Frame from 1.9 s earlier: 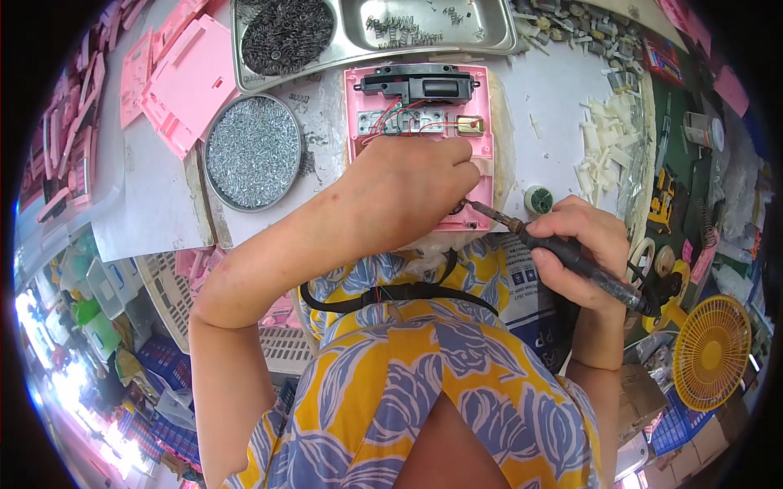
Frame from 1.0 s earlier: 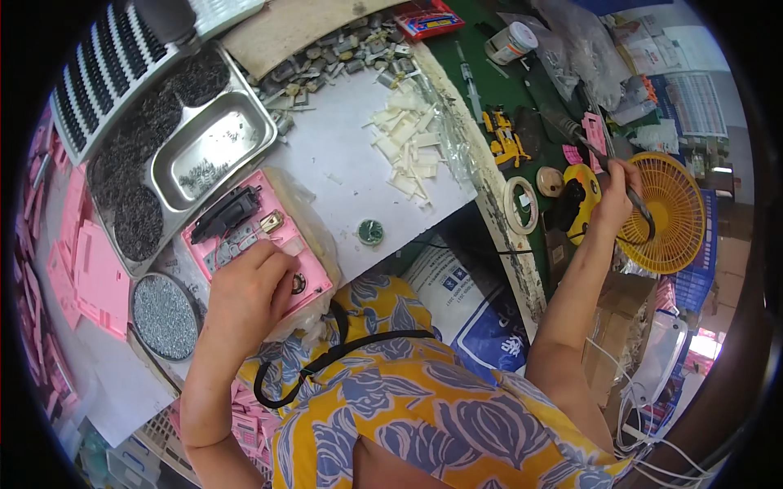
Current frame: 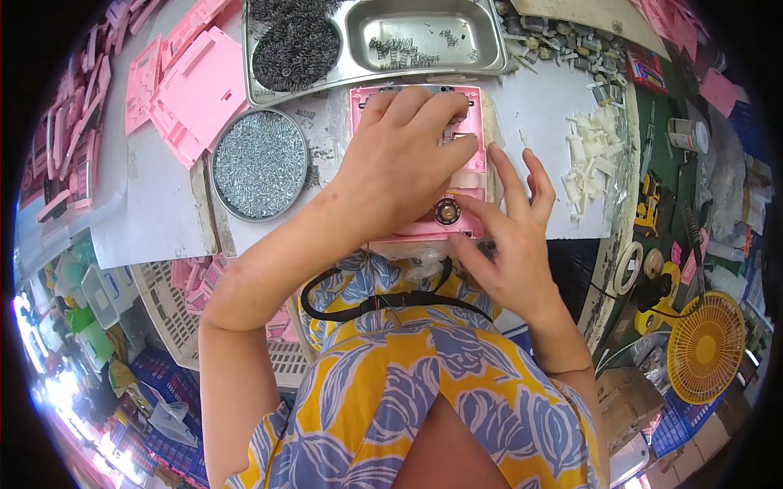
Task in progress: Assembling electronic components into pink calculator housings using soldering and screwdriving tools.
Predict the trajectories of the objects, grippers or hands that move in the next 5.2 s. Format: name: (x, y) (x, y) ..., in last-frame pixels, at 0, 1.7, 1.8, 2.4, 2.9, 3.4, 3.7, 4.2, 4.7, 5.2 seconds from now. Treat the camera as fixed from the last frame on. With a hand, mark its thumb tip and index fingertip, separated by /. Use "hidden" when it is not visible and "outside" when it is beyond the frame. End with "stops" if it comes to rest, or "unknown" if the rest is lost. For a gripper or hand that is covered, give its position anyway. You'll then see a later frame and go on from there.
pink plastic back cover: hidden hidden hidden hidden (649, 136) (421, 95) (433, 154) (411, 163) (399, 167) (399, 167)
gray electric screwdriver: outside outside outside outside hidden hidden hidden hidden hidden (625, 71)
left hand: (442, 165)/(469, 145) (396, 235)/(440, 169) (395, 227)/(442, 161) (401, 224)/(443, 167) (376, 46)/(460, 108) (391, 156)/(336, 73) (410, 190)/(366, 103) (379, 222)/(351, 167) (266, 154)/(257, 157) (352, 190)/(346, 185)
right hand: (465, 228)/(474, 198) outside outside unknown

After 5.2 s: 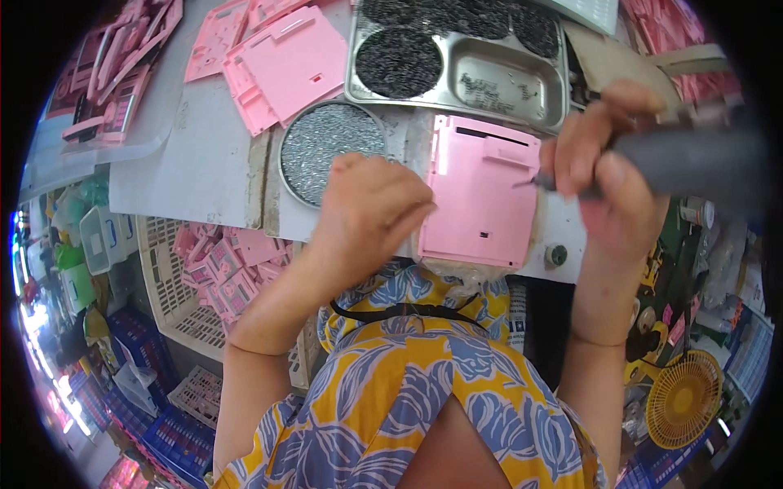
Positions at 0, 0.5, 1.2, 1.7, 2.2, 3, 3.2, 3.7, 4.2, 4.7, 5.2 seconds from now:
gray electric screwdriver: (667, 165) (673, 310) (650, 315) (624, 339) (641, 327) (597, 215) (588, 195) (630, 224) (689, 233) (650, 280) (644, 286)
left hand: (424, 203)/(424, 197) (501, 254)/(498, 249) (510, 252)/(492, 247) (497, 259)/(489, 248) (500, 254)/(499, 246) (592, 317)/(580, 309) (624, 322)/(609, 329) (624, 344)/(621, 354) (657, 361)/(666, 352) (511, 246)/(513, 242) (493, 262)/(490, 260)
right hand: (619, 172)/(613, 74) (619, 320)/(662, 267) (585, 297)/(607, 266) (542, 306)/(561, 287) (561, 307)/(585, 269) (535, 242)/(552, 206) (558, 256)/(550, 209) (592, 241)/(582, 204) (593, 244)/(599, 208) (587, 288)/(603, 250) (578, 289)/(590, 245)

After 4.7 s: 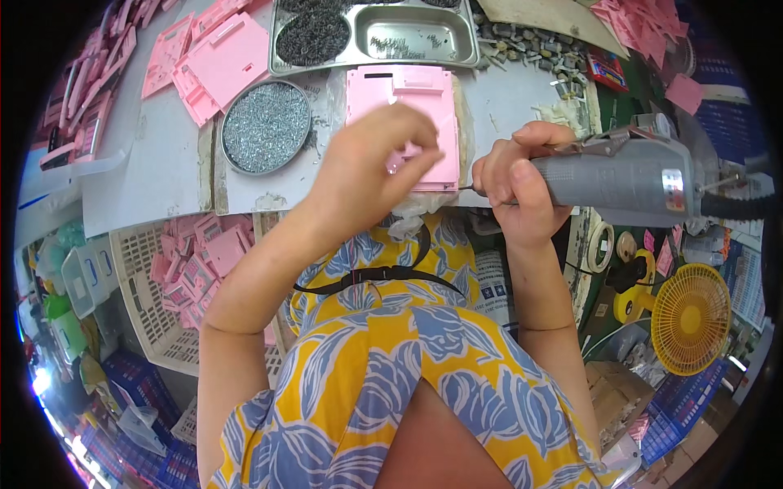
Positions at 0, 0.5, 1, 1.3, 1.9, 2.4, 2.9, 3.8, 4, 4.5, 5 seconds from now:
gray electric screwdriver: (606, 180) (588, 174) (552, 143) (563, 119) (578, 131) (642, 106) (696, 117) (644, 148) (619, 186) (581, 202) (596, 161)
left hand: (430, 155)/(427, 147) (431, 192)/(423, 187) (458, 179)/(437, 169) (568, 184)/(562, 182) (580, 183)/(574, 183) (603, 184)/(617, 174) (627, 133)/(644, 131) (469, 198)/(464, 188) (445, 169)/(434, 164) (437, 179)/(423, 177) (442, 194)/(442, 181)
right hand: (513, 163)/(518, 125) (503, 167)/(503, 125) (455, 153)/(470, 120) (469, 132)/(470, 105) (482, 148)/(477, 120) (490, 141)/(492, 113) (507, 129)/(507, 100) (562, 142)/(558, 93) (531, 173)/(540, 133) (472, 180)/(490, 163) (554, 176)/(549, 131)

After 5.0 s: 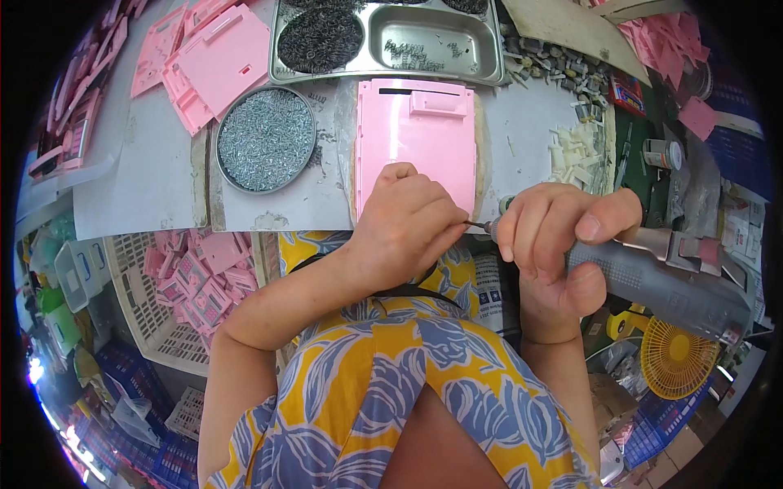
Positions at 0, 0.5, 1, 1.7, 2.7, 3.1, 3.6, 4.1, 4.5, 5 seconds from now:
gray electric screwdriver: (636, 271) (616, 173) (652, 159) (634, 161) (651, 84) (545, 28) (481, 2) outside (462, 27) (443, 59)
left hand: (458, 228)/(460, 217) (287, 128)/(277, 128) (336, 143)/(329, 137) (420, 174)/(419, 139) (402, 156)/(402, 147) (374, 147)/(368, 134) (284, 122)/(274, 128) (373, 137)/(360, 131) (311, 133)/(300, 124) (298, 128)/(290, 131)
right hand: (594, 282)/(597, 219) (517, 137)/(535, 129) (621, 155)/(602, 85) (579, 166)/(570, 105) (584, 49)/outside (423, 39)/outside (358, 28)/(374, 19) (363, 21)/outside (337, 75)/(359, 47) (333, 116)/(358, 83)

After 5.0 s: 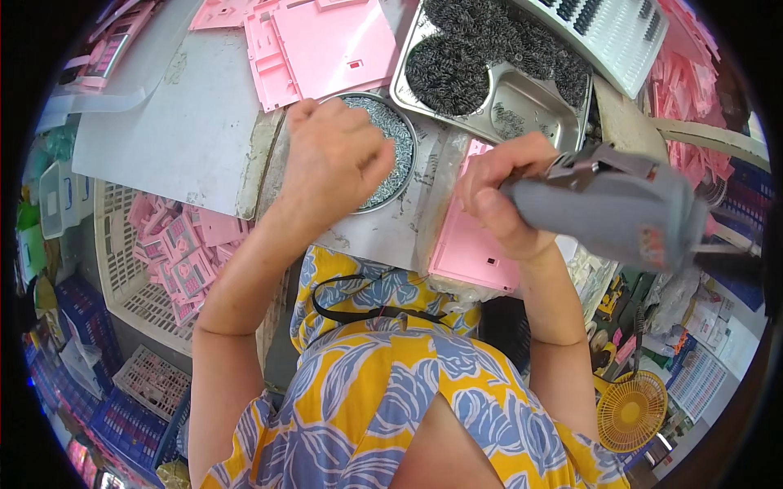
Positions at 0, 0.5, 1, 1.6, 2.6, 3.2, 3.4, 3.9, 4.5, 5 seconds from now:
pink plastic back cover: (477, 226) (477, 226) (477, 226) (490, 209) hidden hidden hidden hidden hidden hidden
gray electric screwdriver: (593, 210) (640, 281) (615, 327) (539, 366) (700, 265) (734, 127) stops
pink calculator housing with electronics: hidden hidden hidden hidden hidden outside (481, 214) (488, 219) stops
left hand: (386, 155)/(378, 155) (451, 226)/(451, 223) (427, 235)/(450, 214) (469, 198)/(491, 178) (154, 15)/(147, 0) unknown
right hand: (477, 195)/(504, 170) (579, 281)/(576, 223) (529, 323)/(551, 277) (444, 316)/(465, 303) (671, 271)/(680, 203) (550, 192)/(505, 182) (552, 179)/(505, 170) (529, 207)/(550, 177) (514, 281)/(533, 253) (495, 309)/(517, 256)

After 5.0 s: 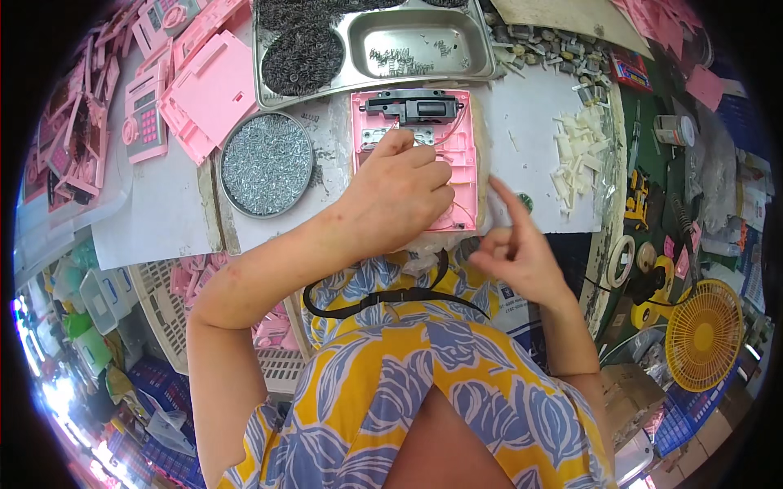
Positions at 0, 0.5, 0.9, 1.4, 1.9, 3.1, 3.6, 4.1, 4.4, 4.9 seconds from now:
left hand: (429, 205)/(441, 196) (432, 275)/(451, 262) (385, 236)/(378, 230) (369, 282)/(367, 276) (378, 245)/(380, 230) (371, 246)/(372, 231) stops
right hand: (476, 256)/(488, 190) (470, 296)/(466, 274) (434, 261)/(429, 225) (382, 244)/(382, 231) outside (578, 40)/(579, 30) (454, 211)/(457, 190) (459, 216)/(460, 200) (452, 209)/(452, 189) (459, 201)/(458, 174)

